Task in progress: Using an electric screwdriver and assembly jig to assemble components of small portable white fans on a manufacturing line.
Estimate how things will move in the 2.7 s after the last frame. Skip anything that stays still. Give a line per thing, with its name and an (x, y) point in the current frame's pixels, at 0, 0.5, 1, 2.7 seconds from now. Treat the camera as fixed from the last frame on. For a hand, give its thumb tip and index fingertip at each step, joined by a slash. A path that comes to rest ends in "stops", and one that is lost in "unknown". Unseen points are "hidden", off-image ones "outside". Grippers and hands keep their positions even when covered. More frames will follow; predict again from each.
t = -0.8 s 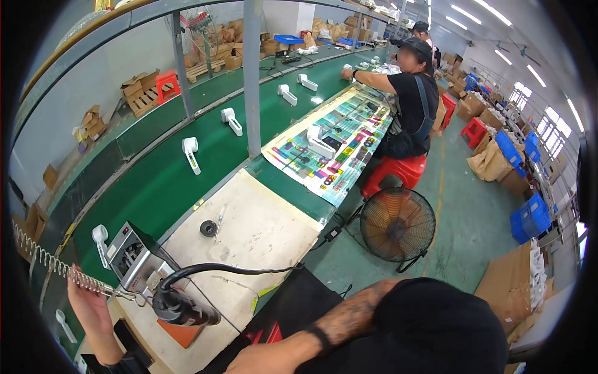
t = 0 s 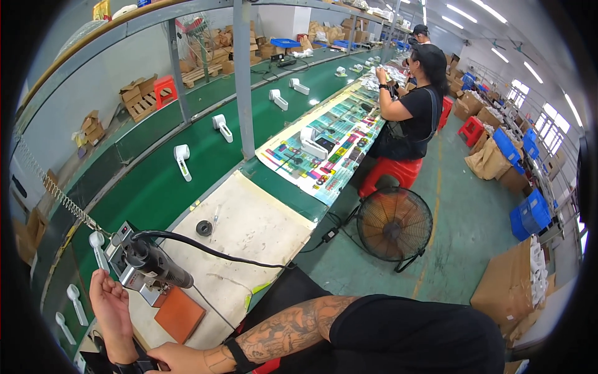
small white handheld fan: (98, 248) (98, 248) (98, 248) (125, 282)
left hand: (102, 273)/(106, 274) (121, 282)/(117, 283) (90, 276)/(94, 278) (97, 307)/(87, 300)
right hand: outside/(162, 373) (142, 353)/(149, 358) (142, 373)/(150, 373) (230, 318)/(232, 315)

